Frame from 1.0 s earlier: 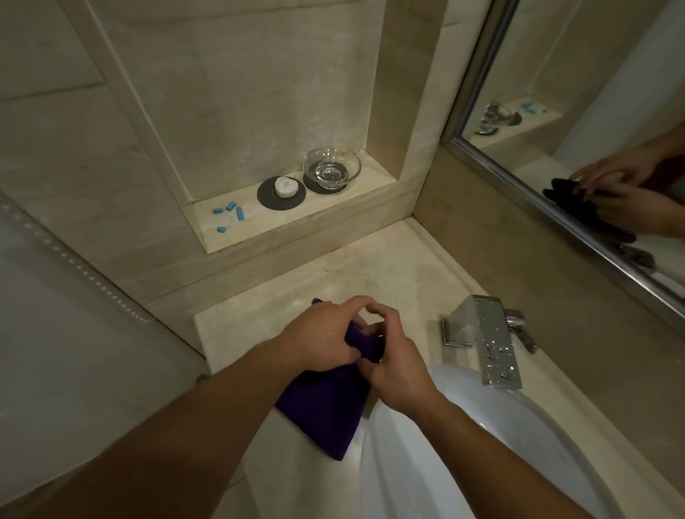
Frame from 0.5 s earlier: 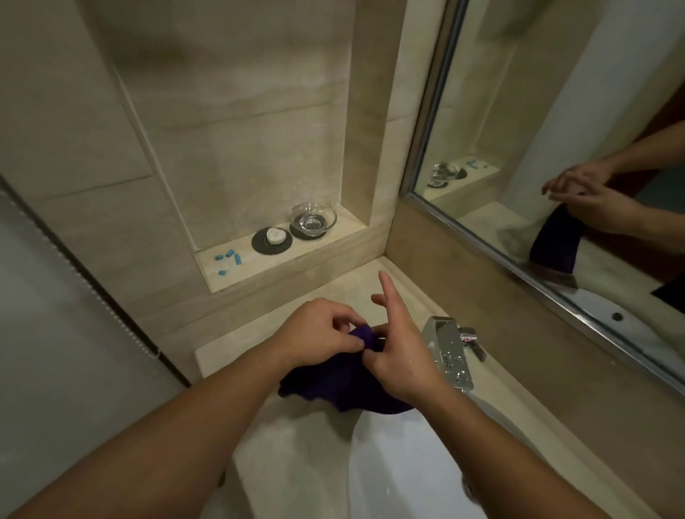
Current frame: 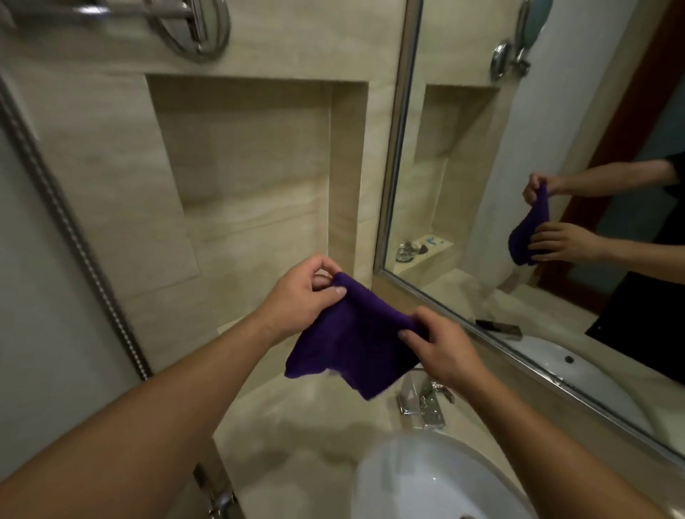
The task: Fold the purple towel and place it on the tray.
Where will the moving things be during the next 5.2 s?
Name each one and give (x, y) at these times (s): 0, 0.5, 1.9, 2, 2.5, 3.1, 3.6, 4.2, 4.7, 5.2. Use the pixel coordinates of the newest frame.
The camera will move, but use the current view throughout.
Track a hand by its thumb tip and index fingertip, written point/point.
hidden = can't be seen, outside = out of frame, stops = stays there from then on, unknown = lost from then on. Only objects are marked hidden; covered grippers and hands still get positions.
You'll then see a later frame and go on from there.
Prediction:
purple towel: (353, 338) (428, 349) outside outside outside outside outside outside outside outside
left hand: (341, 289)/(342, 279) (370, 293)/(392, 268) outside outside outside outside outside outside outside outside
right hand: (401, 333)/(400, 330) (519, 341)/(501, 312) outside outside outside outside outside outside outside outside

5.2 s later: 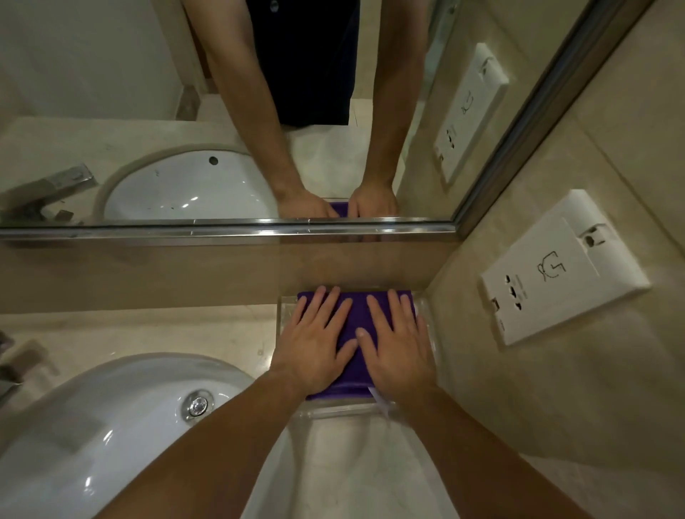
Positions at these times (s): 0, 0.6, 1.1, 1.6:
left hand: (356, 334)/(349, 294) (354, 333)/(342, 292) (351, 338)/(331, 294) (356, 364)/(337, 315)
right hand: (365, 327)/(374, 293) (364, 331)/(369, 299) (372, 338)/(392, 301) (369, 370)/(383, 326)

